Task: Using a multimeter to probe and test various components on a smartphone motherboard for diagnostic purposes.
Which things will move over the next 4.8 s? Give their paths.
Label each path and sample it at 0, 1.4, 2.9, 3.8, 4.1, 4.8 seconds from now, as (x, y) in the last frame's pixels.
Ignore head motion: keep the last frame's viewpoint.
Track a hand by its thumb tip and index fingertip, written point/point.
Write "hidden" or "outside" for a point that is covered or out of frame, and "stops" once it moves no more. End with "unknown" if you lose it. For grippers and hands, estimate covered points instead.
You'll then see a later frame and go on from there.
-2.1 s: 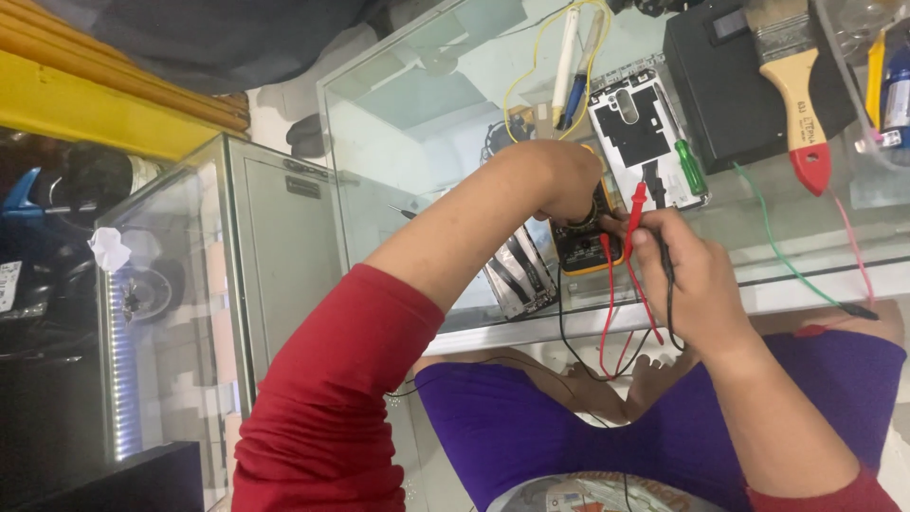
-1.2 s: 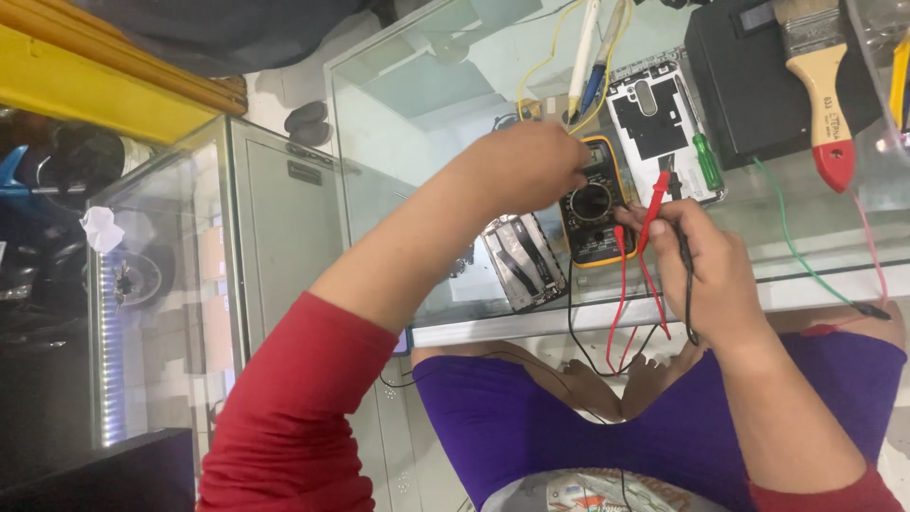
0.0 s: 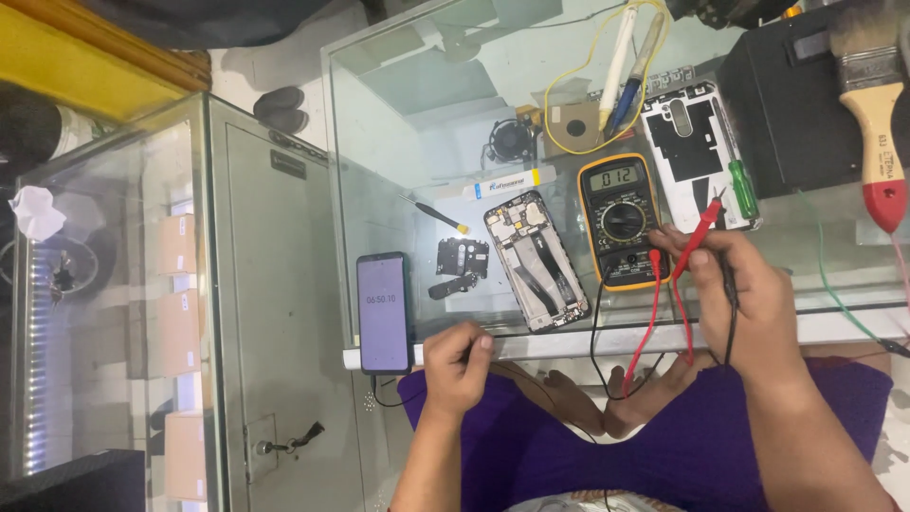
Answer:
red multimeter probe: (698, 235) (451, 340) (497, 345) (514, 354) stops
black multimeter probe: (725, 266) (712, 323) (630, 344) (635, 336) stops
left hand: (485, 334)/(483, 359) (463, 346)/(420, 320) (507, 336)/(514, 334) (522, 341)/(528, 343) stops
right hand: (692, 250)/(678, 244) (682, 368)/(732, 316) (620, 354)/(612, 337) (626, 343)/(624, 332) (619, 339)/(619, 329) (620, 346)/(616, 334)

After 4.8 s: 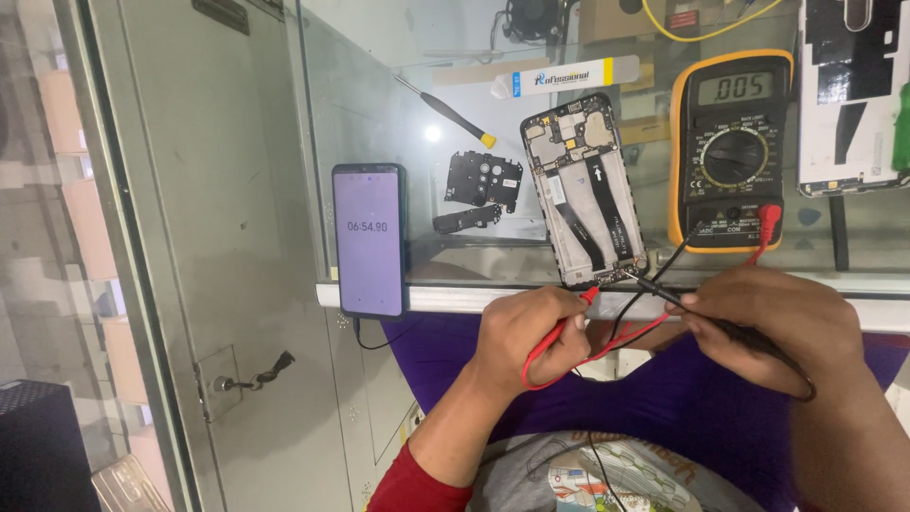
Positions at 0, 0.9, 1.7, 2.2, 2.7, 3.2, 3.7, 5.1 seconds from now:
red multimeter probe: (560, 326) (524, 310) (517, 182) (519, 181) (521, 177) stops
black multimeter probe: (702, 313) (690, 318) (680, 311) (676, 310) (677, 307) (690, 309) (699, 311) (687, 307)
left hand: (571, 313)/(581, 313) (535, 302)/(535, 297) (526, 167)/(540, 172) (528, 166)/(534, 177) stops
right hand: (688, 322)/(686, 307) (674, 329)/(670, 312) (673, 322)/(662, 305) (674, 325)/(663, 302) (672, 319)/(660, 302) (671, 316)/(668, 299) (673, 318)/(674, 306) (673, 320)/(674, 303)

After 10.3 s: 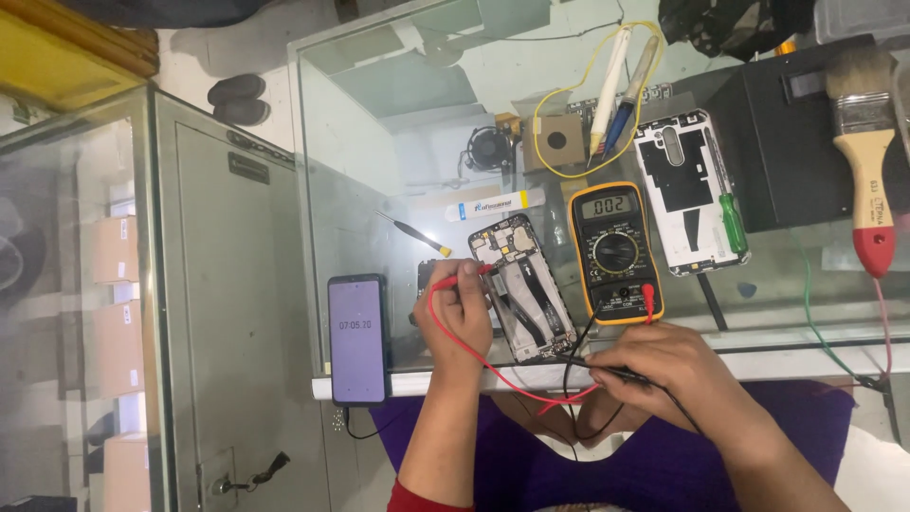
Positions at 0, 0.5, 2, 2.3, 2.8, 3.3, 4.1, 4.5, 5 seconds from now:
red multimeter probe: (462, 277) (459, 283) (650, 224) (645, 226) (603, 187) (632, 222) (431, 337) (443, 348) (448, 347)
black multimeter probe: (613, 371) (611, 371) (689, 287) (689, 287) (691, 283) (690, 284) (711, 355) (613, 388) (614, 381)
left hand: (465, 267)/(477, 274) (459, 270)/(478, 273) (612, 252)/(620, 246) (615, 249)/(624, 244) (603, 246)/(605, 222) (626, 259)/(616, 246) (415, 368)/(422, 313) (452, 338)/(463, 328) (456, 338)/(466, 329)
right hand: (593, 376)/(591, 367) (595, 377)/(588, 370) (638, 327)/(659, 284) (643, 327)/(662, 284) (638, 328)/(658, 285) (641, 327)/(661, 284) (707, 377)/(708, 332) (617, 401)/(595, 375) (620, 389)/(596, 370)

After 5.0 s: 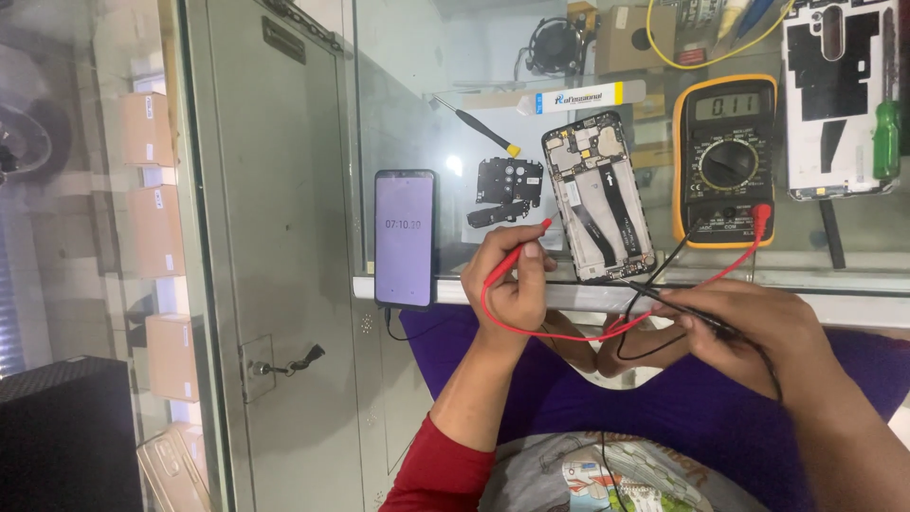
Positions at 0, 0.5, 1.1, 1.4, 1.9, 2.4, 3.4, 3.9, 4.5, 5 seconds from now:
red multimeter probe: (518, 252) (521, 252) (535, 189) (535, 181) (537, 180) stops
left hand: (530, 242)/(538, 235) (533, 243)/(541, 234) (547, 175)/(557, 182) (550, 170)/(556, 177) (552, 167)/(555, 177) stops
right hand: (690, 319)/(667, 297) (685, 314)/(668, 296) (684, 319)/(671, 299) (681, 318)/(672, 298) (681, 315)/(671, 299) (679, 318)/(670, 298) (684, 313)/(673, 294) (685, 313)/(675, 294) (683, 314)/(675, 292) (692, 330)/(691, 302)

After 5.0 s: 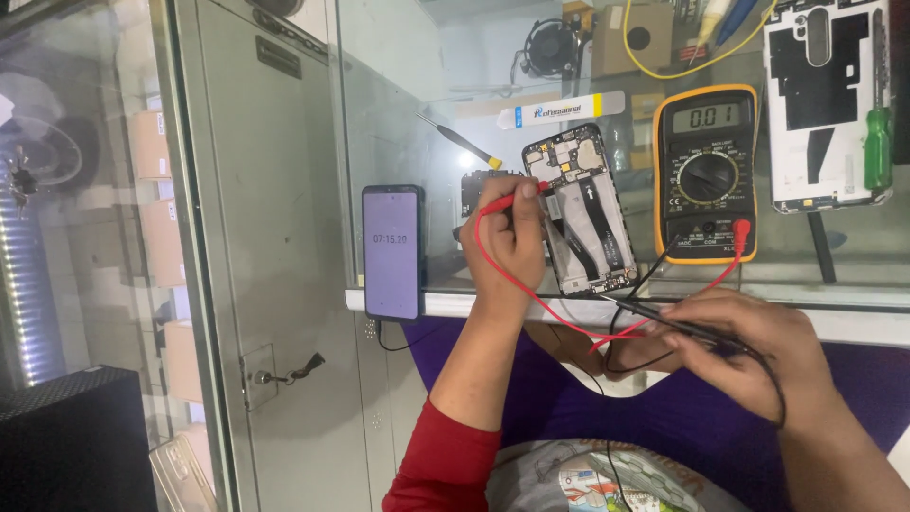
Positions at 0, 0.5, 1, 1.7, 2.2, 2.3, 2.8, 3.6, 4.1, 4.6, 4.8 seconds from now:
red multimeter probe: (513, 199) (494, 204) (497, 201) (506, 197) (509, 196) (509, 197) (510, 196) (512, 196) (513, 195) (491, 201) (516, 256)
black multimeter probe: (680, 326) (783, 331) (663, 129) (653, 129) (642, 99) (636, 102) (639, 93) (641, 87) (646, 79) (760, 332) (734, 355)
left hand: (524, 187)/(534, 192) (499, 193)/(514, 191) (501, 190)/(516, 200) (512, 185)/(526, 194) (516, 186)/(529, 194) (519, 185)/(530, 193) (518, 186)/(530, 193) (522, 182)/(534, 190) (521, 182)/(531, 192) (508, 215)/(522, 195) (556, 270)/(545, 249)
right hand: (672, 344)/(670, 317) (786, 357)/(784, 325) (651, 155)/(622, 135) (639, 147)/(618, 137) (624, 125)/(613, 125) (630, 121)/(616, 121) (623, 106)/(617, 112) (623, 101)/(620, 113) (639, 95)/(616, 100) (762, 359)/(756, 331) (729, 365)/(731, 348)

